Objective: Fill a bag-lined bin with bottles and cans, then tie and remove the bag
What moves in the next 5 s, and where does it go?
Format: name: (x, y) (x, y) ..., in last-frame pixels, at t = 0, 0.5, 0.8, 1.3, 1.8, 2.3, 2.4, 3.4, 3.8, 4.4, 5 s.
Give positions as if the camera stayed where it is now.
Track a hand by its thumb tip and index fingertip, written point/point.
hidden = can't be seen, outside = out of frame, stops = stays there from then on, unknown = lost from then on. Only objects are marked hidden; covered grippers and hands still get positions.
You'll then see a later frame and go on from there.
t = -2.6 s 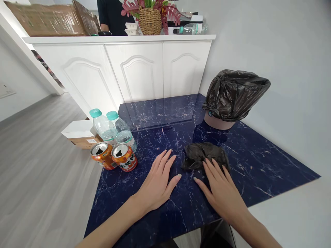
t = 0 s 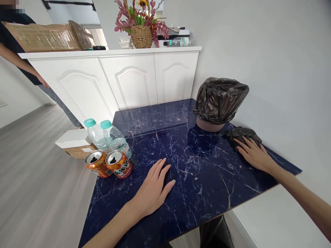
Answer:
mauve plastic waste bin: (214, 118) (214, 118) (214, 118) (214, 118) (214, 118) (214, 118) (214, 118) (214, 118) (214, 118) (212, 116) (191, 138)
black bin liner bag: (220, 100) (220, 100) (220, 100) (220, 100) (220, 100) (220, 100) (220, 100) (220, 100) (220, 100) (218, 100) (195, 119)
left hand: (172, 183)/(172, 166) (179, 177)/(177, 161) (181, 159)/(177, 148) (180, 159)/(179, 149) (180, 159)/(179, 149) (180, 159)/(180, 149) (180, 160)/(180, 150) (180, 159)/(181, 149) (180, 160)/(180, 149) (177, 161)/(177, 150) (168, 152)/(169, 148)
right hand: (238, 148)/(235, 139) (209, 164)/(206, 148) (181, 146)/(181, 137) (181, 141)/(178, 134) (182, 141)/(178, 135) unknown

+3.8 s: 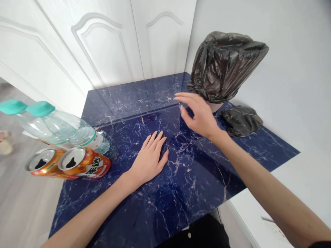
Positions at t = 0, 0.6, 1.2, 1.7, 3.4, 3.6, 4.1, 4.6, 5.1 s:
mauve plastic waste bin: (216, 96) (209, 95) (181, 131) (173, 153) (178, 156) stops
black bin liner bag: (226, 66) (221, 68) (190, 99) (176, 134) (219, 132) (219, 132) (219, 132) (219, 132) (193, 124)
clear bottle with teal cap: (73, 131) (73, 131) (73, 131) (73, 131) hidden (147, 83) (157, 109) (156, 122) (156, 122)
left hand: (168, 152)/(168, 139) (164, 154)/(164, 141) (151, 145)/(153, 140) (131, 141)/(133, 138) unknown
right hand: (183, 108)/(172, 99) (215, 56)/(217, 53) (199, 95)/(202, 95) (233, 146)/(256, 98) (216, 156)/(207, 154) (217, 156)/(208, 154) (216, 156)/(207, 154) (215, 156)/(206, 154) (213, 155)/(205, 153)

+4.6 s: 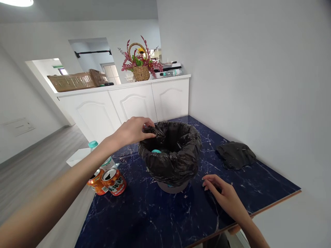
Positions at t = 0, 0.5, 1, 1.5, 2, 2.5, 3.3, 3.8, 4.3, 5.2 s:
clear bottle with teal cap: (104, 161) (104, 161) (104, 161) (97, 120) (169, 140) (173, 151) (173, 151) (173, 151) (173, 151) hidden
orange soda can: (114, 182) (114, 182) (114, 182) (114, 182) (114, 182) (114, 182) (111, 138) (162, 132) (166, 147) (166, 147)
orange soda can: (97, 183) (97, 183) (97, 183) (97, 183) (97, 183) (97, 183) (97, 183) (97, 183) (97, 183) (109, 140)
left hand: (154, 135)/(152, 128) (141, 129)/(139, 125) (111, 137)/(104, 130) (90, 119)/(81, 108) (165, 145)/(172, 127) (120, 142)/(119, 127) (115, 143)/(103, 128) (158, 135)/(150, 106) (111, 138)/(112, 125) (104, 146)/(95, 126)

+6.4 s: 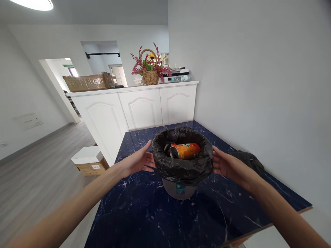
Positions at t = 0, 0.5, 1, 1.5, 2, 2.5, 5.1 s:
black bin liner bag: (183, 157) (181, 143) (181, 132) (180, 128) (181, 121) (178, 98) (142, 236)
orange soda can: (185, 151) (181, 145) hidden hidden hidden hidden hidden
left hand: (153, 141)/(157, 160) (155, 125)/(151, 125) (156, 106)/(150, 106) (153, 106)/(147, 105) (156, 90)/(151, 91) (109, 32)/(99, 34) unknown
right hand: (211, 148)/(205, 157) (208, 121)/(211, 119) (207, 108)/(215, 104) (206, 108)/(214, 107) (205, 95)/(212, 96) (229, 39)/(235, 47) outside/(184, 224)

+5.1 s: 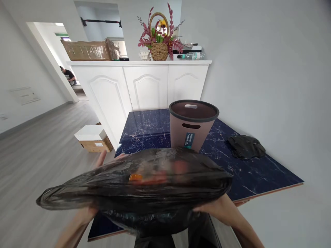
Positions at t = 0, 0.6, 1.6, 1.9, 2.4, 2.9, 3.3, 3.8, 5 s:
black bin liner bag: (153, 189) (149, 183) (155, 186) (156, 186) (156, 185) (154, 183) (154, 183) (154, 184) (154, 197)
right hand: (191, 205)/(189, 184) (203, 154)/(196, 151) (169, 169)/(161, 172) (170, 171)/(163, 171) (171, 173)/(164, 172) (164, 157)/(163, 167) (157, 161)/(163, 171) (176, 142)/(180, 158) (140, 175)/(133, 171)

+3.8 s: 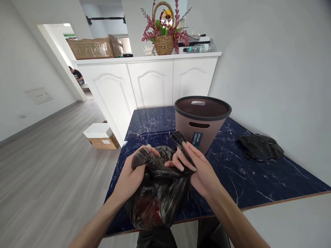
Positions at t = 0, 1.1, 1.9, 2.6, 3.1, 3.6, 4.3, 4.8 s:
black bin liner bag: (158, 189) (157, 203) (151, 196) (149, 195) (146, 194) (146, 195) (146, 200) (168, 194)
left hand: (149, 156)/(158, 155) (155, 195)/(166, 171) (142, 182)/(145, 192) (145, 167)/(151, 180) (134, 161)/(142, 161) (124, 167)/(129, 168) (121, 171)/(126, 171) (123, 173)/(128, 176)
right hand: (183, 143)/(187, 160) (143, 178)/(136, 173) (151, 182)/(154, 197) (160, 172)/(151, 176) (164, 187)/(154, 189) (184, 201)/(177, 205) (147, 188)/(141, 183) (195, 198)/(193, 198)

